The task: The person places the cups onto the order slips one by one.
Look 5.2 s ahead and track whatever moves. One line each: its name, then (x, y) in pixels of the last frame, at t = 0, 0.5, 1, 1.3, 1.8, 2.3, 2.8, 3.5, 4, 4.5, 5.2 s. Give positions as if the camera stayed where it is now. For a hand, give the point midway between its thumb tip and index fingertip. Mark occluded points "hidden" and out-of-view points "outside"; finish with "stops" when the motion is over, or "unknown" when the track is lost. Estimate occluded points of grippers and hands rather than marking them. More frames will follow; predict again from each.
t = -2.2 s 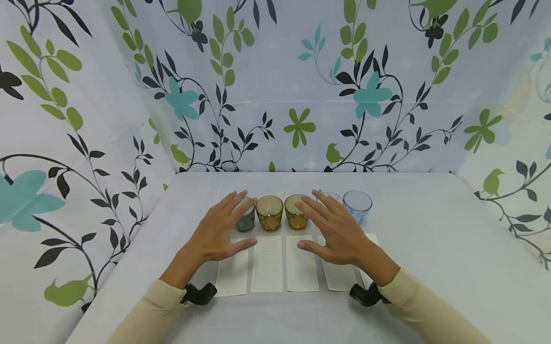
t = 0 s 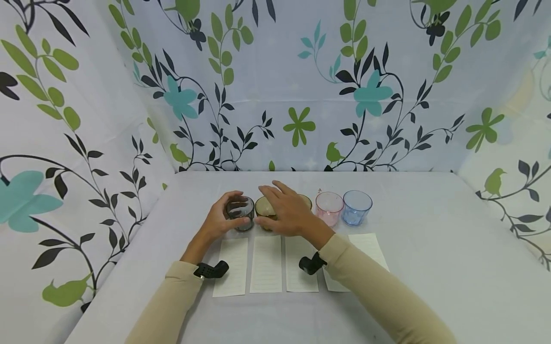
gray glass cup: (241, 213) (241, 213) (241, 213) (241, 213) (235, 212) (232, 211) (228, 217) (225, 234) (227, 242) stops
left hand: (242, 206) (237, 206) (224, 205) (220, 205) (215, 206) (210, 206) (208, 208) (207, 219) (210, 227) (214, 227) (225, 225)
right hand: (253, 203) (240, 204) (234, 207) (233, 208) (231, 207) (226, 206) (221, 213) (219, 230) (219, 238) (223, 236) (236, 230)

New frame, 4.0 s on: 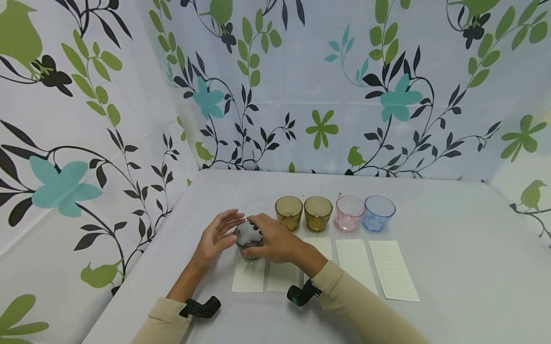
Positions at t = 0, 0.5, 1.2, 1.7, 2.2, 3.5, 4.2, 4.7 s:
left hand: (233, 223) (236, 224) (247, 222) (256, 224) (257, 228) stops
right hand: (241, 234) (245, 233) (257, 228) (264, 227) (270, 221) (277, 207) (273, 206) (274, 204)

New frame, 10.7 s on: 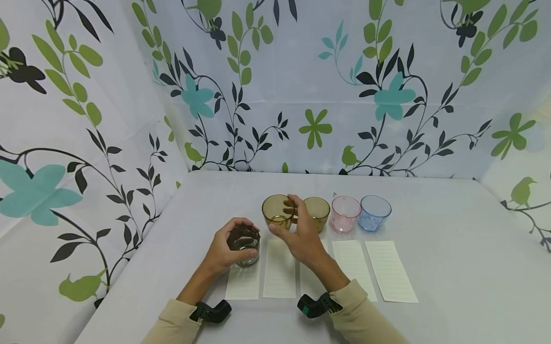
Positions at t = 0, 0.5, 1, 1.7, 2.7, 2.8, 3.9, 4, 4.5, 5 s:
amber glass cup: (277, 211) (280, 216) (282, 223) (280, 232) (280, 239) stops
right hand: (274, 209) (275, 214) (277, 220) (275, 229) (276, 236) (276, 236) (283, 229) (285, 227) (291, 221) (298, 214)

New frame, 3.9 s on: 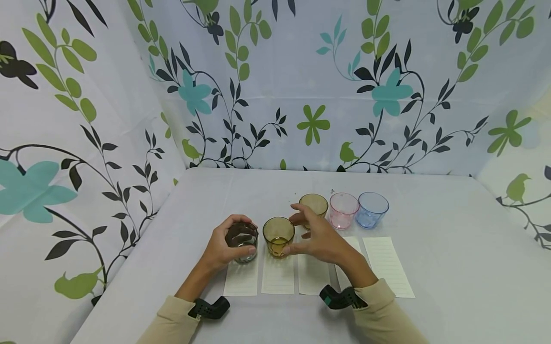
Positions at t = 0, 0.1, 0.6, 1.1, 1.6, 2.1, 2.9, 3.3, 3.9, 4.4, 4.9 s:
right hand: (282, 226) (283, 224) (290, 217) (296, 211) (302, 205) stops

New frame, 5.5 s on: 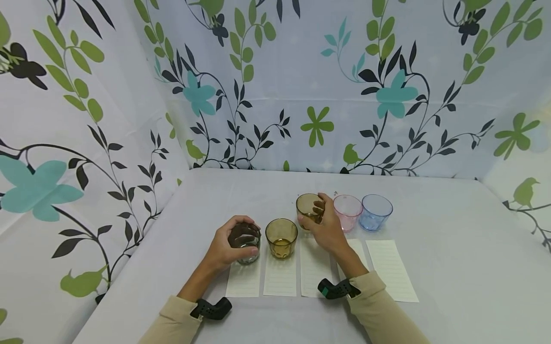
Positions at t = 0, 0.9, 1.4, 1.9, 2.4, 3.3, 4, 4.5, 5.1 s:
amber glass cup: (310, 210) (312, 208) (315, 209) (316, 209) (317, 211) (320, 213) (318, 222) (318, 228) (317, 233)
right hand: (304, 204) (306, 202) (308, 203) (310, 203) (312, 205) (314, 207) (313, 216) (312, 222) (311, 227)

